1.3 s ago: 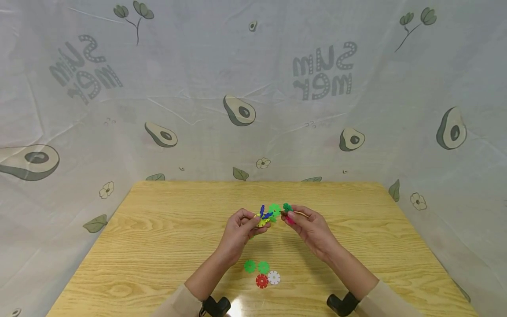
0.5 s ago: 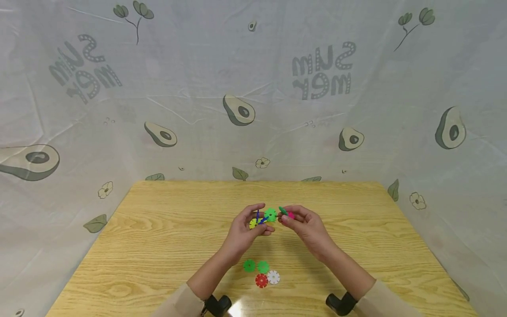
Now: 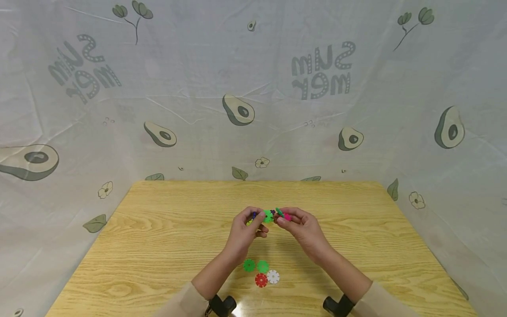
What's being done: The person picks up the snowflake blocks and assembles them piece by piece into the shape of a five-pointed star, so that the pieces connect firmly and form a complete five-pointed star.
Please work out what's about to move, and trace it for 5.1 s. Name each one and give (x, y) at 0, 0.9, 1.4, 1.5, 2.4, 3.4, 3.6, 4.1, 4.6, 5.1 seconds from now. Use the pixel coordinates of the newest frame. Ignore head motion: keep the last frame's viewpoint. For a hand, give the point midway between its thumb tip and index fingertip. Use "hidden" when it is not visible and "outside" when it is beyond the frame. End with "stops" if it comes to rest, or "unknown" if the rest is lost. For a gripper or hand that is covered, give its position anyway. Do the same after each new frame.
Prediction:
yellow, blue and green snowflake block assembly: (261, 217) (258, 216) (259, 220) (259, 221) (256, 209) (251, 198) (250, 199) stops
pink, brown and dark green snowflake block cluster: (282, 215) (278, 214) (279, 224) (279, 226) (277, 223) (266, 220) (262, 223) (260, 226) stops
left hand: (270, 214) (268, 214) (268, 218) (268, 219) (263, 205) (265, 204) (264, 205) (263, 209) stops
right hand: (283, 216) (279, 215) (281, 219) (281, 221) (278, 221) (271, 217) (276, 231) (275, 277) stops

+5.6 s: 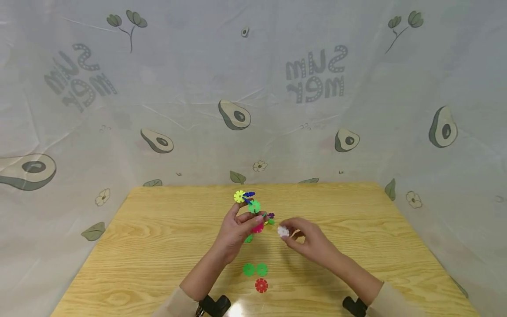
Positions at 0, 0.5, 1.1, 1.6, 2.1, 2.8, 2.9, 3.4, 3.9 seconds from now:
yellow, blue and green snowflake block assembly: (248, 201) (248, 203) (250, 203) (250, 204) (250, 204) (243, 196) (240, 197) (228, 196) (228, 196)
pink, brown and dark green snowflake block cluster: (258, 227) (259, 229) (261, 230) (260, 231) (259, 231) (255, 224) (253, 223) (242, 220) (241, 220)
white snowflake block: (284, 232) (271, 211) (272, 211) (272, 212) (270, 214) (264, 206) (261, 205) (248, 203) (248, 204)
left hand: (262, 209) (262, 211) (265, 211) (265, 211) (265, 212) (258, 205) (256, 204) (244, 202) (243, 204)
right hand: (284, 233) (276, 214) (276, 215) (277, 216) (275, 217) (269, 210) (268, 208) (265, 235) (254, 237)

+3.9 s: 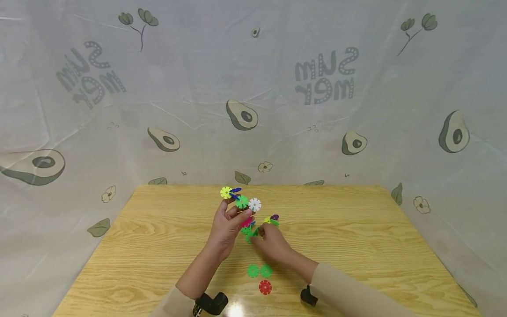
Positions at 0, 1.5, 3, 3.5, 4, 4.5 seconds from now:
yellow, blue and green snowflake block assembly: (234, 196) (234, 198) (239, 202) stops
pink, brown and dark green snowflake block cluster: (247, 221) (246, 224) (249, 227) (249, 230) stops
white snowflake block: (254, 204) (254, 206) (258, 211) (259, 215) (257, 217) (257, 219)
green snowflake block cluster: (250, 233) (260, 230) (273, 227) (276, 223) stops
right hand: (259, 238) (259, 231) (276, 219) stops

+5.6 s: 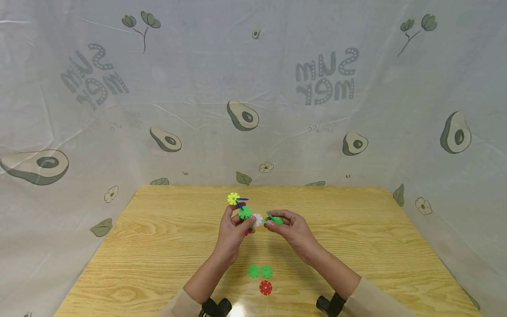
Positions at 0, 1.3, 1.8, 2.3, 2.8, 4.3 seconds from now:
yellow, blue and green snowflake block assembly: (240, 206) (241, 204) (241, 207) (245, 207) (241, 202) (252, 186)
pink, brown and dark green snowflake block cluster: (247, 232) (246, 233) (242, 234) (240, 235) (232, 220) (238, 205)
white snowflake block: (257, 219) (258, 220) (254, 224) (254, 226) (251, 223) (253, 209)
green snowflake block cluster: (273, 219) (273, 221) (271, 228) (269, 234) (265, 233) (265, 225)
left hand: (256, 210) (258, 213) (256, 215) (257, 215) (255, 210) (268, 215)
right hand: (274, 218) (271, 220) (272, 226) (268, 233) (265, 232) (264, 222)

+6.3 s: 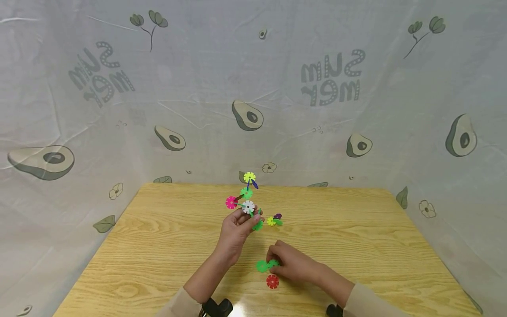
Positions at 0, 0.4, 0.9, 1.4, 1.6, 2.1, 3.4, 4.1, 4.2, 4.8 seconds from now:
light green snowflake block: (273, 263) (276, 253) (276, 211) (270, 207) (269, 209) (268, 211) (261, 206) stops
right hand: (274, 267) (276, 254) (279, 212) (274, 208) (273, 208) (271, 211) (271, 205) (285, 222) (284, 221) (278, 218)

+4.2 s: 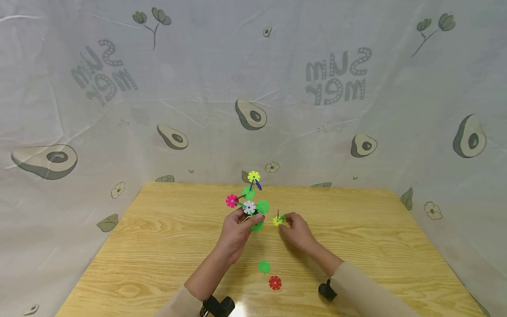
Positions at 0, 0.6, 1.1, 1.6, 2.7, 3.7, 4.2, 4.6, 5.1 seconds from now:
yellow, blue and green snowflake block assembly: (253, 185) (252, 186) (251, 187) (252, 188) (259, 191) (259, 192) (259, 194) (262, 198) (262, 199)
green snowflake block cluster: (257, 226) (256, 227) (252, 227) (252, 227) (254, 231) (253, 232) stops
light green snowflake block: (263, 207) (261, 209) (259, 209) (259, 209) (263, 215) (262, 217) stops
right hand: (288, 221) (281, 218) (282, 215) (283, 212) (281, 212) (278, 212) (277, 213) stops

